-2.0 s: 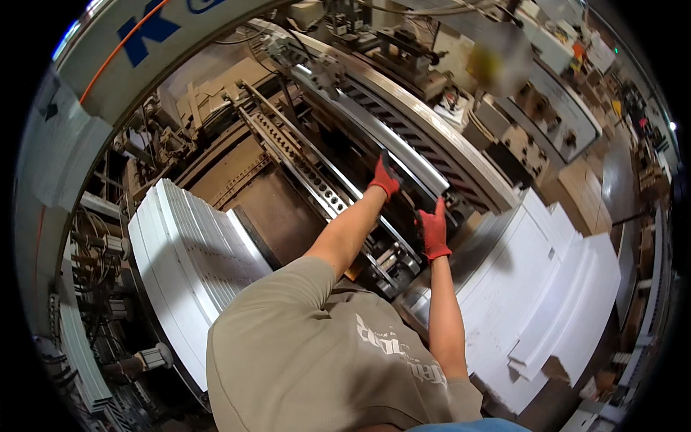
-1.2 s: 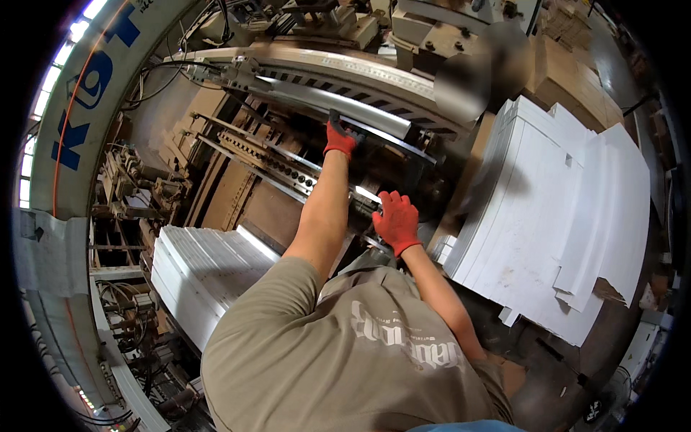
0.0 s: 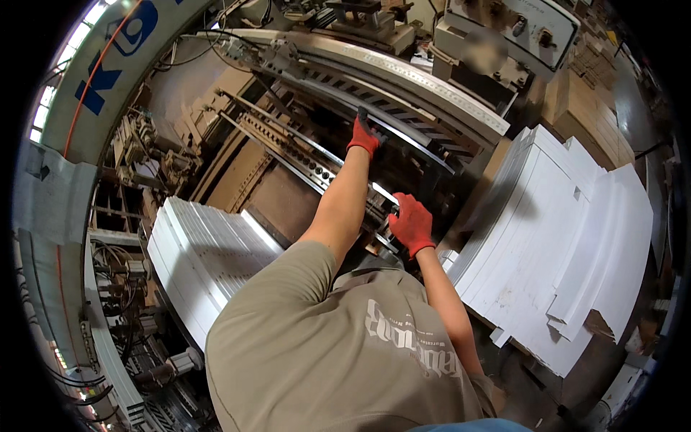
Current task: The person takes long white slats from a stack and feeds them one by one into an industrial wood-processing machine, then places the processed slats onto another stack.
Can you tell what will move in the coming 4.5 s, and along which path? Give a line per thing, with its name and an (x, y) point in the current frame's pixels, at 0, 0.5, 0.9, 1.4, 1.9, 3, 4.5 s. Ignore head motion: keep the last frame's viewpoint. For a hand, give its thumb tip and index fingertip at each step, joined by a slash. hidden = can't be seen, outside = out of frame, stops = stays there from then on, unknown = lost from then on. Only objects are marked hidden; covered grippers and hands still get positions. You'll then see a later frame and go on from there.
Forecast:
long white slat: (365, 102) (365, 102) (365, 102) (365, 102) (362, 95) (257, 224) (274, 244)
left hand: (361, 104)/(370, 108) (360, 107)/(372, 112) (364, 108)/(377, 115) (367, 111)/(381, 118) (402, 126)/(410, 134) (303, 262)/(293, 268) (320, 183)/(303, 183)
right hand: (392, 214)/(398, 198) (393, 216)/(398, 200) (395, 217)/(400, 201) (405, 192)/(412, 180) (432, 149)/(431, 147) (399, 209)/(404, 196) (437, 246)/(440, 242)

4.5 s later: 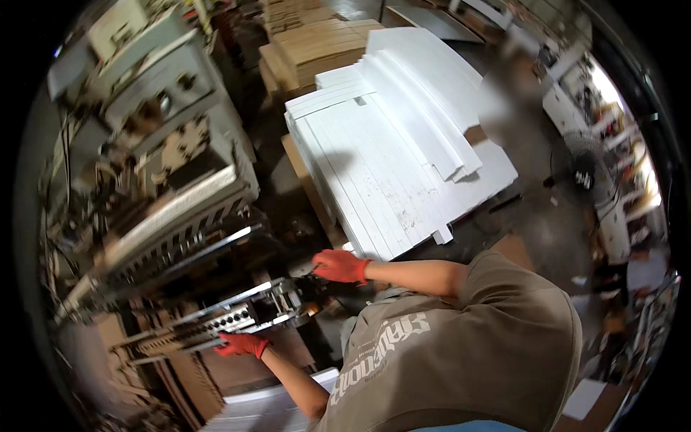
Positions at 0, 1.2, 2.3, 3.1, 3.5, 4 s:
long white slat: hidden (407, 94) (184, 271) (163, 255) (179, 244) (175, 261)
left hand: (218, 335)/(213, 347) (289, 259)/(267, 252) (165, 278)/(170, 278) (160, 254)/(154, 268) (178, 254)/(189, 244) (167, 268)/(170, 258)
right hand: (318, 272)/(318, 265) (421, 173)/(422, 165) (287, 210)/(282, 207) (239, 219)/(239, 219) (239, 232)/(234, 227) (261, 237)/(251, 229)

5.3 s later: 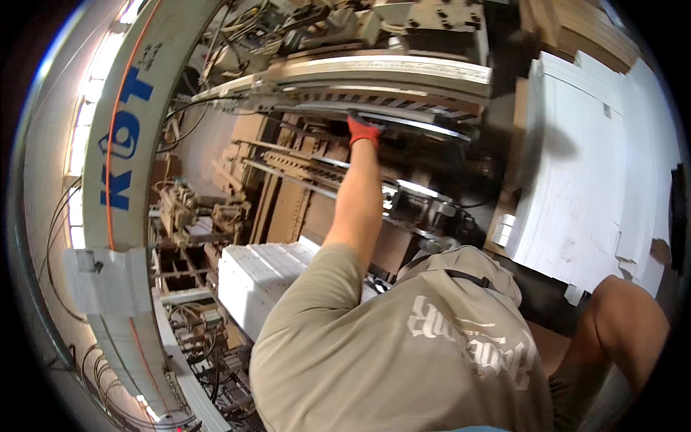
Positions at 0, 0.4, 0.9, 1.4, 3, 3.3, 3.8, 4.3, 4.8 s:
long white slat: (360, 110) (360, 110) (360, 110) (360, 110) (316, 259) (331, 261) stops
left hand: (345, 108)/(357, 103) (341, 108)/(357, 100) (350, 104)/(365, 103) (354, 110)/(367, 106) (368, 274)/(359, 282) (380, 278)/(373, 284) (407, 274)/(396, 268) (429, 253)/(429, 253) (445, 266)/(443, 261)
right hand: (525, 377)/(516, 324) (494, 366)/(482, 295) (486, 354)/(478, 230) (432, 117)/(422, 122) (449, 184)/(448, 181) (463, 178)/(460, 171) (491, 179)/(483, 170) (445, 194)/(445, 188) (442, 200)/(450, 190)

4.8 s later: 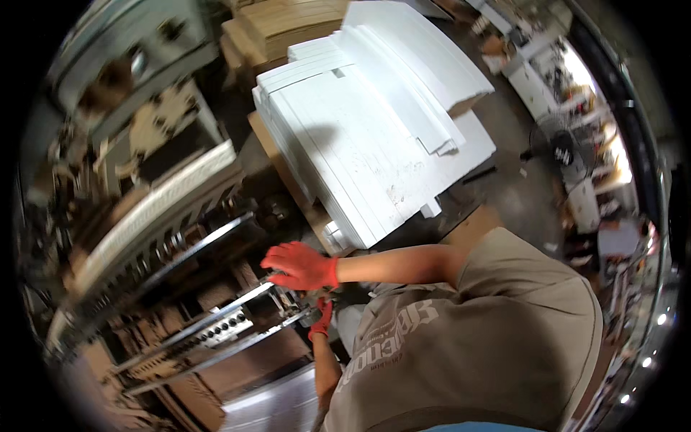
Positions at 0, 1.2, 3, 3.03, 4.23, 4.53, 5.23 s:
long white slat: hidden (430, 60) (132, 298) (130, 295) (149, 274) stops
left hand: (327, 307)/(321, 306) (368, 253)/(357, 236) (137, 269)/(128, 285) (137, 268)/(128, 285) (141, 271)/(146, 257) (139, 286)/(144, 275) (142, 269)/(149, 257)
right hand: (276, 280)/(272, 266) (425, 144)/(420, 134) (228, 220)/(229, 214) (226, 221)/(226, 216) (276, 288)/(264, 275) (272, 296)/(262, 284) (271, 285)/(262, 275)

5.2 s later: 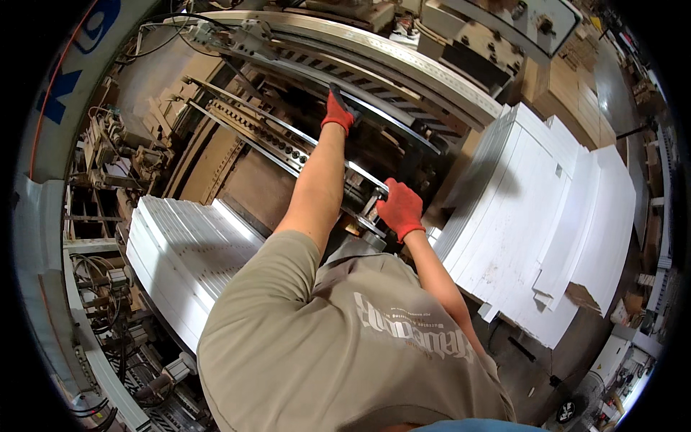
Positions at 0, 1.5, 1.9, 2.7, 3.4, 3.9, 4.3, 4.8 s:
long white slat: (340, 84) (315, 72) (301, 91) (203, 194) (240, 237) (245, 241) stops
left hand: (332, 81)/(345, 83) (368, 102)/(384, 109) (356, 111)/(366, 113) (284, 229)/(273, 236) (299, 263)/(293, 270) (322, 265)/(317, 264) (331, 271)/(323, 273) (393, 252)/(394, 240)
right hand: (385, 199)/(389, 188) (401, 129)/(402, 124) (391, 164)/(379, 161) (381, 185)/(385, 176) (415, 186)/(407, 175) (434, 188)/(419, 178) (434, 188)/(425, 181) (381, 178)/(390, 175)

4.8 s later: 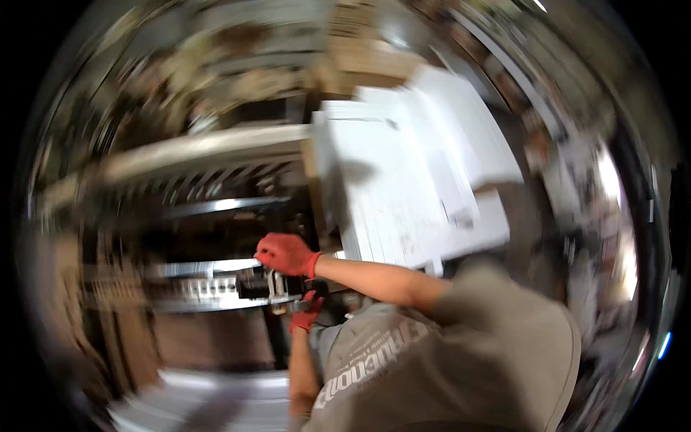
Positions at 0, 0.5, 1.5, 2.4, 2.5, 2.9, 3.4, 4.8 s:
long white slat: hidden hidden (451, 152) (395, 195) (360, 203) (241, 232) (162, 214) (187, 196)
left hand: (323, 300)/(315, 291) (323, 318)/(318, 314) (337, 317)/(333, 309) (331, 286)/(318, 267) (274, 284)/(263, 272) (146, 256)/(150, 256) (171, 207)/(148, 216) (178, 208)/(187, 202)
right hand: (262, 259)/(266, 251) (432, 224)/(442, 219) (449, 208)/(453, 204) (443, 155)/(404, 150) (455, 134)/(431, 123) (413, 182)/(405, 175) (267, 204)/(275, 207) (272, 273)/(264, 258)

